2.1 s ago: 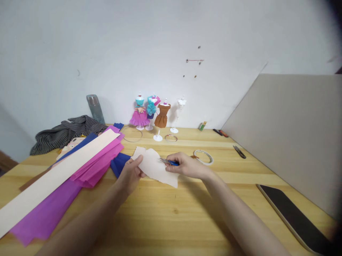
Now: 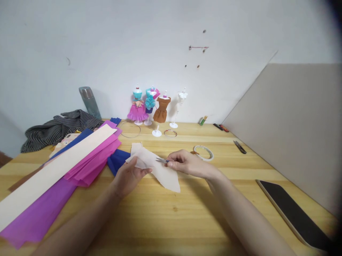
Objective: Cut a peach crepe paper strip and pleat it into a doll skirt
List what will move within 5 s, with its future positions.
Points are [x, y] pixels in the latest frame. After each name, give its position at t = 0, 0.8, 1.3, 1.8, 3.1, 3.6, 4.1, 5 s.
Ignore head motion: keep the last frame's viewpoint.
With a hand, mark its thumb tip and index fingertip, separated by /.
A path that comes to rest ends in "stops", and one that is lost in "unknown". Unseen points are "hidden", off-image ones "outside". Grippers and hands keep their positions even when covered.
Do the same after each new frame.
peach crepe paper strip: [151, 164] [150, 164] [148, 163] [148, 163] [147, 162] [148, 163] [148, 164] [110, 180]
right hand: [165, 165]/[174, 171] [161, 164]/[167, 171] [159, 163]/[163, 170] [158, 162]/[162, 168] [161, 164]/[167, 171] [158, 163]/[165, 170] [158, 161]/[160, 169] [162, 170]/[161, 170]

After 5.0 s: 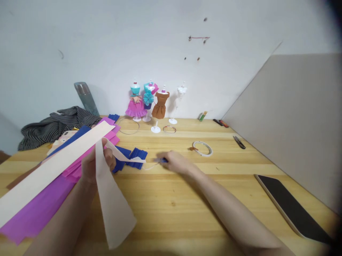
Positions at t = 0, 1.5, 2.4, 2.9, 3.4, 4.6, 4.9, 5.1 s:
peach crepe paper strip: [107, 178] [127, 167] [129, 168] [126, 143] [132, 121] [105, 115] [85, 109] [75, 105]
blue thread snips: [163, 161] [181, 144] outside hidden hidden [171, 142] [175, 144] [175, 144]
thin peach paper scrap: [152, 166] [171, 154] hidden hidden hidden hidden hidden hidden
left hand: [101, 146]/[105, 141] [112, 145]/[118, 143] [116, 146]/[121, 144] [116, 136]/[125, 128] [118, 109]/[123, 107] [97, 105]/[95, 103] [77, 100]/[75, 98] [68, 97]/[67, 93]
right hand: [161, 166]/[160, 166] [176, 147]/[172, 144] outside unknown

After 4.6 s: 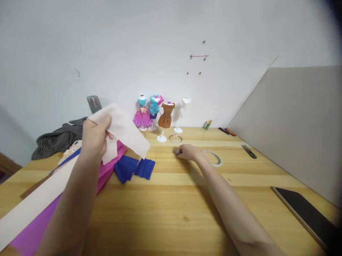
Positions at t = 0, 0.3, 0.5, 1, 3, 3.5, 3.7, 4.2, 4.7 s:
peach crepe paper strip: [120, 125] [105, 120] [97, 117] [120, 127] [149, 156] [156, 166] [156, 167] [158, 155] [158, 155]
pleated blue crepe paper piece: [145, 169] [145, 169] [144, 166] [121, 159] stops
left hand: [114, 117]/[112, 115] [100, 112]/[97, 111] [93, 110]/[91, 107] [114, 116]/[116, 111] unknown
right hand: [180, 155]/[179, 153] [159, 164]/[145, 155] [152, 165]/[147, 167] [143, 143]/[139, 142] [165, 187]/[164, 182] [171, 192]/[170, 193] [175, 185]/[175, 188] [174, 179]/[175, 180] [170, 177]/[171, 177]

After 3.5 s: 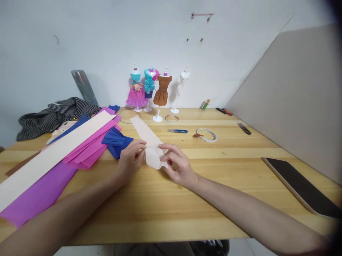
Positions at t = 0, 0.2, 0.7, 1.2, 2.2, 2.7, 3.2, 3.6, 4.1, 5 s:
peach crepe paper strip: [149, 139] [148, 139] [151, 130] [151, 131] [151, 137] [151, 137] [151, 138] [151, 137] stops
left hand: [142, 151]/[146, 153] [147, 154]/[148, 144] [149, 143]/[153, 141] [157, 157]/[157, 152] [149, 163]/[147, 168] [150, 165]/[146, 170] [150, 165]/[146, 170] [149, 165]/[146, 170] [153, 166]/[148, 171] [148, 167]/[149, 168]
right hand: [164, 163]/[163, 164] [168, 156]/[168, 158] [167, 151]/[169, 152] [164, 151]/[165, 152] [164, 165]/[165, 169] [163, 165]/[166, 168] [163, 167]/[167, 168] [165, 167]/[168, 168] stops

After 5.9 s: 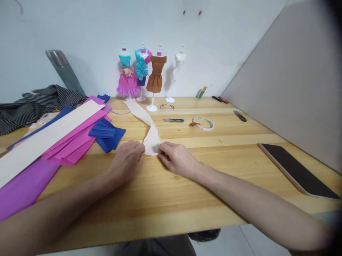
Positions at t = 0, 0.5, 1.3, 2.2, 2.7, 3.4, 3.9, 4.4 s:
left hand: [140, 153]/[141, 158] [141, 152]/[144, 153] [146, 153]/[146, 157] stops
right hand: [161, 154]/[159, 156] [163, 153]/[159, 156] [158, 154]/[159, 157] [157, 155]/[161, 159] [159, 135]/[156, 133] [149, 97]/[152, 95] [147, 78]/[149, 79] [149, 103]/[149, 104]

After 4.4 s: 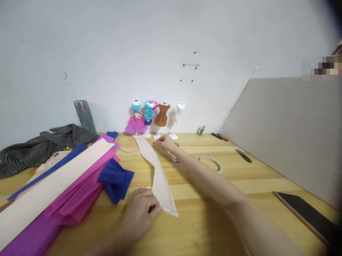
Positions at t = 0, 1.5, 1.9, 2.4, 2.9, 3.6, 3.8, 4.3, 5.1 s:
peach crepe paper strip: [157, 167] [162, 175] [162, 175] [163, 177] [164, 177] stops
left hand: [157, 206]/[157, 215] [164, 223]/[166, 222] [166, 224]/[165, 220] [168, 227]/[162, 233] [165, 230]/[161, 239] [165, 230]/[158, 235] [164, 229]/[156, 235] [162, 229]/[156, 234] [155, 230]/[158, 231]
right hand: [157, 142]/[157, 143] [178, 227]/[172, 221] [179, 219]/[177, 226] [179, 231]/[181, 239] [180, 229]/[180, 236] [183, 233]/[185, 239] [184, 232]/[187, 239] [189, 232]/[189, 236] [188, 230]/[190, 233]

